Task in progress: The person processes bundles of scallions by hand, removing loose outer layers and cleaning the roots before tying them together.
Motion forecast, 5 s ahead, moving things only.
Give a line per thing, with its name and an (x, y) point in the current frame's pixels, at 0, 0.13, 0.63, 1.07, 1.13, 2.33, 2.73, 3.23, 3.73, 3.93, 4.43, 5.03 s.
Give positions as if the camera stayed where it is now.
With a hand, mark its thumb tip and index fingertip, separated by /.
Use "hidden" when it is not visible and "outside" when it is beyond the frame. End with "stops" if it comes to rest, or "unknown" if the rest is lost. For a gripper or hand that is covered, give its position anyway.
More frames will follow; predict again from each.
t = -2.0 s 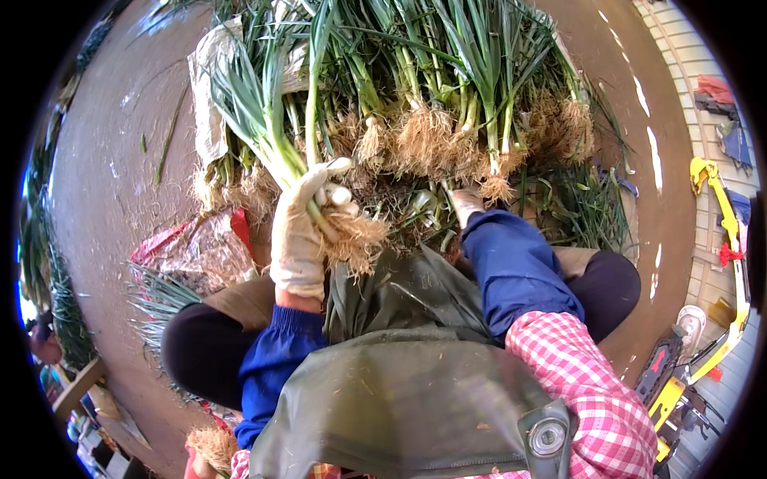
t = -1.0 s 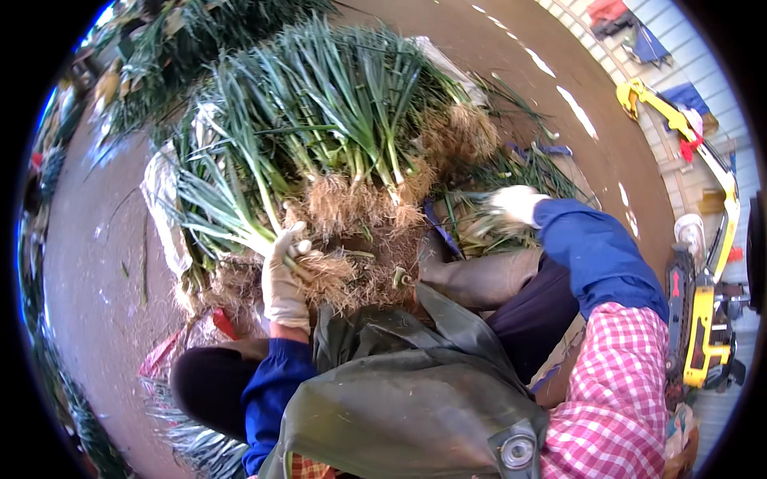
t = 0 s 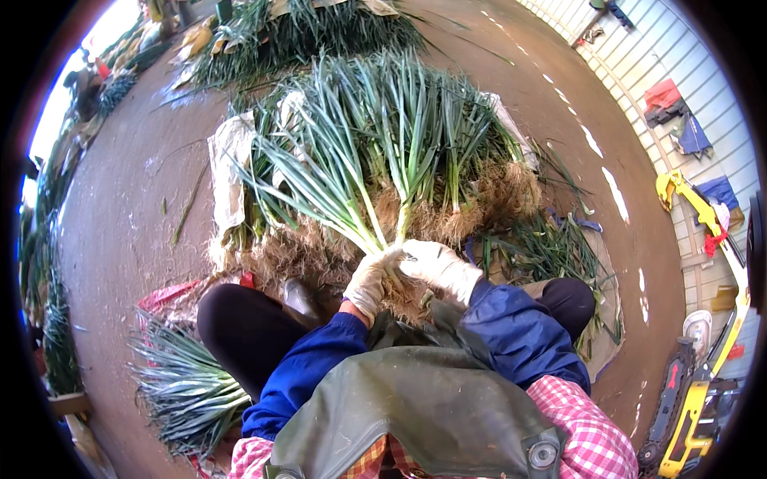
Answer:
bunch of scallions: (352, 225) (349, 229) (347, 231) (344, 224) (347, 227) (355, 221) (346, 224) (352, 223) (342, 222) (348, 219) (328, 228) (336, 236)
thick scallion: (406, 192) (401, 196) (399, 201) (395, 191) (397, 190) (409, 162) (403, 176) (405, 193) (401, 192) (411, 186) (384, 173) (355, 200)
scallion outer leaf: hidden hidden hidden hidden hidden hidden hidden (392, 184) (425, 190) (554, 187) hidden hidden
left hand: (395, 247)/(399, 252) (395, 252)/(400, 256) (386, 253)/(393, 251) (387, 246)/(393, 250) (388, 246)/(393, 250) (405, 248)/(406, 244) (395, 256)/(398, 254) (391, 253)/(394, 255) (383, 248)/(381, 245) (390, 243)/(393, 245) (367, 252)/(387, 248) (374, 265)/(380, 258)
right hand: (398, 266)/(396, 253) (396, 245)/(399, 258) (409, 208)/(403, 223) (419, 185)/(423, 192) (401, 194)/(414, 193) (399, 161)/(405, 157) (402, 182)/(403, 182) (414, 210)/(411, 221) (473, 211)/(484, 227) (570, 217)/(574, 218) (383, 184)/(357, 201) (387, 200)/(379, 212)

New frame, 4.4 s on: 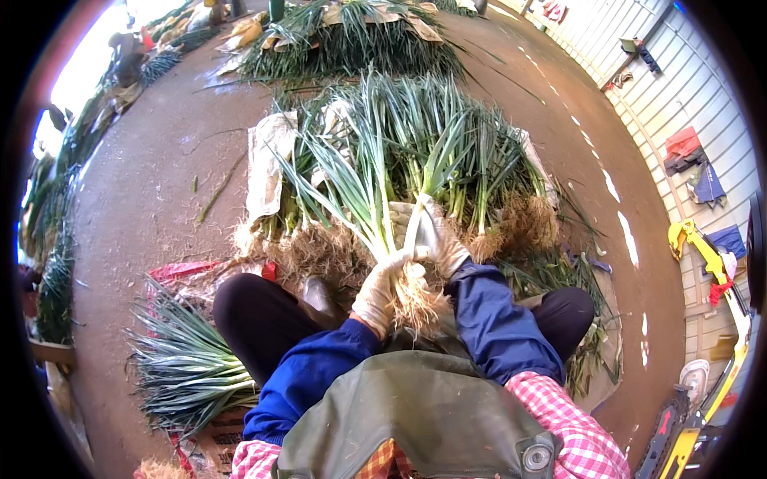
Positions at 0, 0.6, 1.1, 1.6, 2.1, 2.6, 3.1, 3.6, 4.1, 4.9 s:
bunch of scallions: (374, 225) (375, 236) (379, 233) (377, 233) (381, 235) (370, 222) (367, 226) (378, 222) (385, 221) (392, 216)
thick scallion: (428, 187) (396, 207) (394, 214) (390, 216) hidden hidden hidden hidden hidden hidden
single scallion: hidden hidden hidden hidden hidden hidden (481, 196) (481, 196) (473, 188) (450, 206)
long bent scallion leaf: hidden hidden hidden hidden (435, 181) (510, 163) (590, 150) hidden hidden hidden
left hand: (407, 253)/(424, 253) (407, 269)/(412, 264) (405, 257)/(411, 259) (412, 256)/(424, 259) (412, 264)/(413, 270) (410, 261)/(415, 262) (397, 255)/(404, 257) (402, 250)/(412, 251) (416, 258)/(424, 251) (430, 257)/(435, 259)
right hand: (426, 196)/(398, 208) (427, 211)/(418, 221) (427, 245)/(420, 255) (430, 198)/(425, 208) (402, 194)/(400, 197) (401, 202)/(391, 211) (570, 204)/(557, 208) (500, 230)/(508, 233) (467, 225)/(472, 224) (442, 234)/(434, 241)

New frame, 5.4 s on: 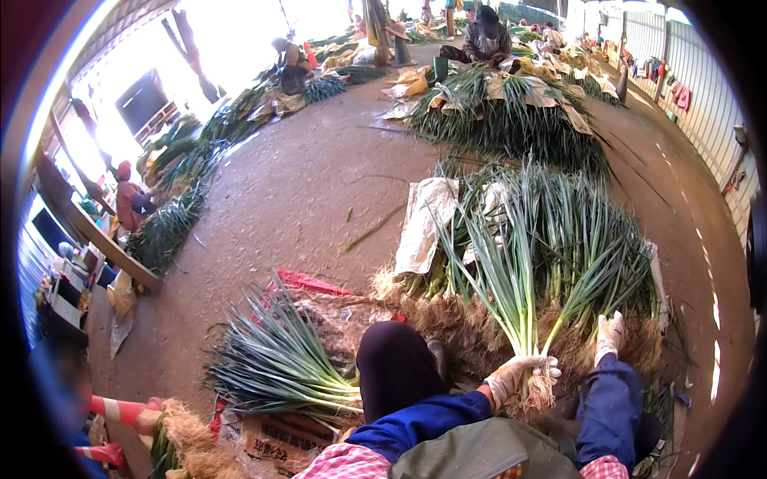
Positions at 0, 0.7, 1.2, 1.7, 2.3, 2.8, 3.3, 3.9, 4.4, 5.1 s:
left hand: (545, 360)/(556, 363) (541, 367)/(550, 367) (536, 367)/(533, 369) (530, 361)/(531, 360) (531, 355)/(535, 355) (531, 347)/(538, 354) (533, 349)/(540, 355) (526, 345)/(534, 347) (532, 349)/(540, 354) (528, 345)/(536, 348)
right hand: (601, 314)/(611, 312) (564, 304)/(554, 303) (558, 306)/(562, 315) (585, 334)/(576, 347) (658, 354)/(645, 353) (533, 351)/(533, 357) (525, 369)/(529, 371) (588, 321)/(579, 327) (557, 284)/(558, 288) (585, 352)/(574, 356)

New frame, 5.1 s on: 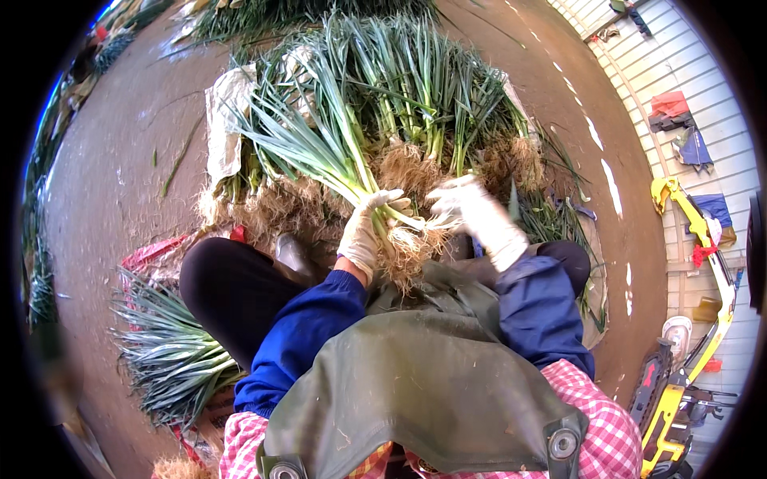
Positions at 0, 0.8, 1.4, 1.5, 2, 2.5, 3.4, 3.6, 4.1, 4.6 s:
bunch of scallions: (348, 175) (361, 174) (365, 180) (361, 182) (359, 179) (360, 179) (366, 177) (365, 173) (359, 178) (360, 175)
thin scallion: (463, 146) (462, 154) (422, 156) (417, 156) (423, 160) (425, 157) (430, 165) (423, 155) (404, 145) (407, 140)
thin scallion leaf: hidden hidden hidden hidden hidden hidden hidden (448, 176) (466, 132) hidden
left hand: (383, 195)/(396, 195) (402, 203)/(400, 203) (402, 207)/(406, 209) (401, 210)/(400, 211) (399, 206)/(398, 205) (400, 207)/(399, 215) (398, 206)/(405, 205) (400, 202)/(408, 200) (394, 205)/(404, 197) (397, 207)/(408, 201)
right hand: (459, 183)/(446, 190) (455, 190)/(471, 185) (403, 205)/(397, 211) (398, 196)/(394, 203) (421, 180)/(418, 187) (430, 173)/(427, 179) (406, 218)/(409, 219) (414, 224)/(409, 217) (498, 158)/(494, 166) (523, 136)/(522, 134)

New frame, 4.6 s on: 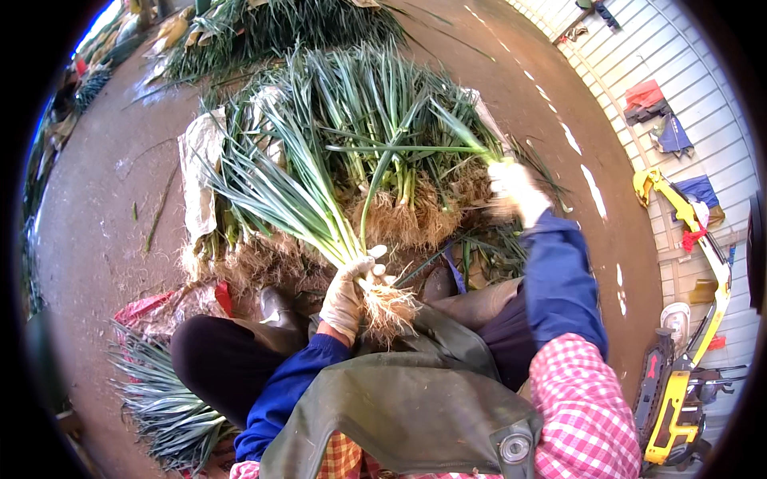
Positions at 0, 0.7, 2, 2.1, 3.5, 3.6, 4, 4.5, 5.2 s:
bunch of scallions: (328, 232) (214, 249) (323, 231) (323, 233) (319, 232) (316, 232) (321, 234) (321, 224) (328, 230)
long scallion: hidden hidden (405, 170) (401, 175) (392, 203) (387, 202) (386, 204) (398, 194) (399, 184)
left hand: (368, 262)/(380, 252) (195, 232)/(226, 154) (362, 264)/(373, 259) (363, 263)/(374, 258) (358, 264)/(362, 265) (352, 262)/(359, 264) (366, 264)/(370, 265) (375, 271)/(377, 268) (368, 261)/(376, 259)
right hand: (494, 164)/(493, 161) (478, 200)/(482, 207) (397, 227)/(392, 229) (391, 237)/(387, 239) (375, 302)/(371, 307) (383, 280)/(376, 288) (382, 252)/(373, 256) (373, 271)/(378, 269) (397, 208)/(368, 212)

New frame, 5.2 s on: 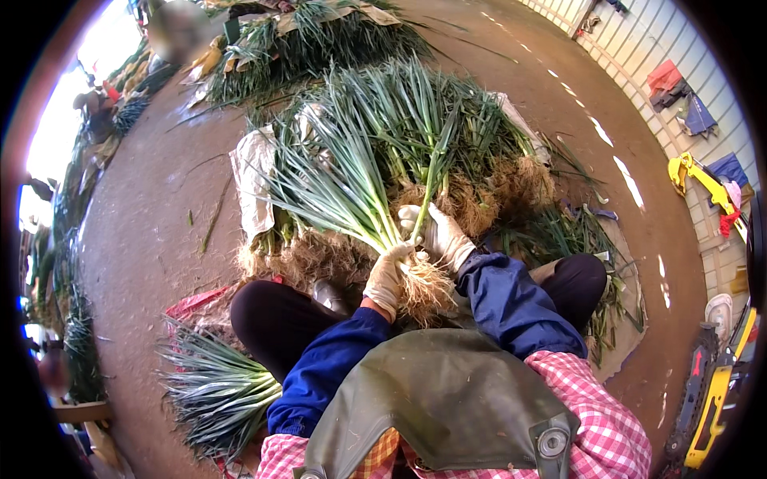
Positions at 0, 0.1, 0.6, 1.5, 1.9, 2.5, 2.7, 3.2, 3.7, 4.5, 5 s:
bunch of scallions: (372, 220) (374, 227) (380, 231) (375, 224) (377, 226) (377, 227) (379, 228) (386, 228) (380, 231) (346, 246) (350, 239)
long scallion: (431, 180) (434, 185) (422, 191) (433, 191) (436, 199) (434, 197) (436, 195) (431, 197) (432, 202) (380, 219) (399, 225)
left hand: (407, 246)/(415, 245) (406, 253)/(415, 253) (419, 254)/(424, 253) (410, 246)/(417, 240) (410, 250)/(413, 243) (417, 247)/(421, 243) (414, 255)/(418, 252) (420, 256)/(423, 262) (415, 253)/(421, 253) (359, 301)/(368, 301) (351, 275)/(363, 282)
right hand: (432, 202)/(407, 208) (431, 205)/(410, 208) (417, 209)/(415, 217) (417, 248)/(414, 241) (426, 284)/(421, 272) (467, 232)/(476, 244) (420, 234)/(425, 245) (421, 247)/(424, 252) (436, 229)/(432, 244) (363, 242)/(332, 254) (390, 274)/(393, 293)

